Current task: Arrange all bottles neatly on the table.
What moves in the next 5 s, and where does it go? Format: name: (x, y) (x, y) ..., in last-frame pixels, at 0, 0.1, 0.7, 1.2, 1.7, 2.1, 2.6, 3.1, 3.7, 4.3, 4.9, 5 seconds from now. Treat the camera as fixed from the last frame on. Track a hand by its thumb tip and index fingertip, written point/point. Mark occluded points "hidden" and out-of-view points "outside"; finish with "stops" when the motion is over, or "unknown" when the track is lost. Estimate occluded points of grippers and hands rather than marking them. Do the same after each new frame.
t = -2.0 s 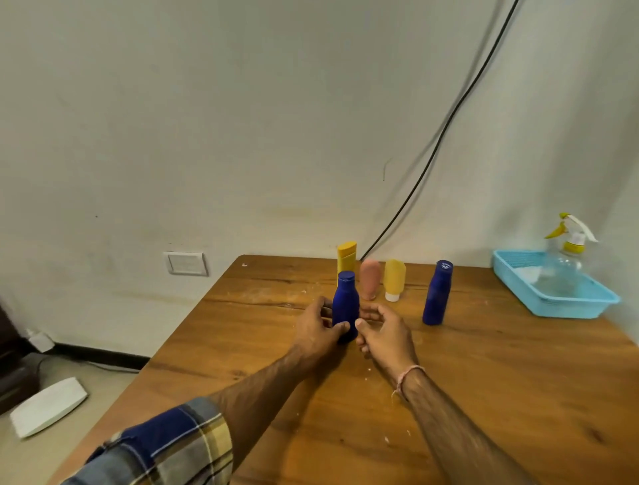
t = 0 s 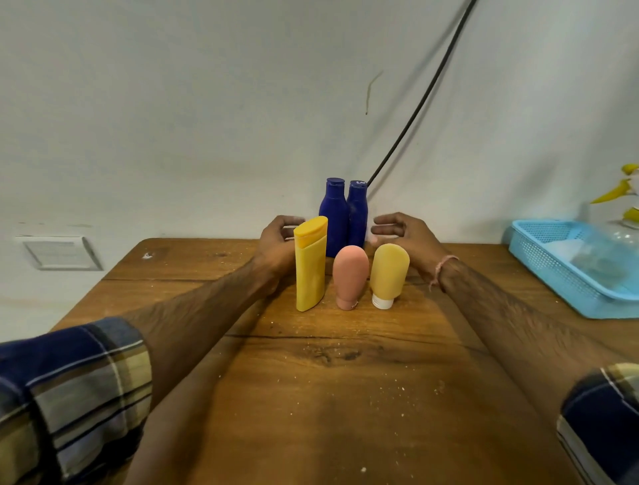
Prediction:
flat yellow shampoo bottle: (310, 264) (310, 264) (296, 253) (308, 229) (305, 227) (306, 223) (306, 222) (307, 220) (310, 216) stops
yellow squeeze bottle with white cap: (388, 276) (388, 276) (388, 276) (395, 258) (378, 232) stops
pink squeeze bottle: (350, 277) (350, 277) (350, 277) (350, 277) (350, 277) (350, 277) (372, 268) (401, 232) (400, 232) stops
left hand: (309, 247)/(301, 226) (292, 265)/(294, 239) (306, 268)/(287, 250) (307, 244)/(303, 231) (299, 245)/(300, 228) (300, 239)/(299, 222) (301, 243)/(298, 220) (343, 245)/(286, 201) (332, 244)/(302, 203) (329, 246)/(302, 207) (323, 247)/(299, 207) (323, 248)/(299, 207)
right hand: (374, 244)/(377, 225) (392, 253)/(388, 236) (379, 305)/(395, 265) (385, 270)/(404, 250) (373, 244)/(390, 228) (392, 280)/(403, 255) (361, 281)/(383, 259) (385, 247)/(409, 235) (382, 248)/(405, 232) (382, 250)/(399, 235) (372, 226)/(397, 192) (372, 227)/(392, 193)

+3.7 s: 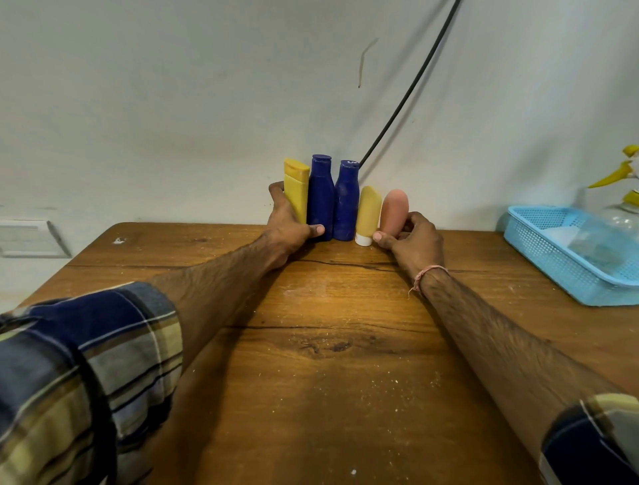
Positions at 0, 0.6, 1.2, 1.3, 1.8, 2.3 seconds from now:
right hand: (373, 233)/(398, 217) (373, 235)/(392, 220) (363, 210)/(390, 174) (364, 211)/(385, 175) (368, 222)/(388, 186) (373, 244)/(394, 207)

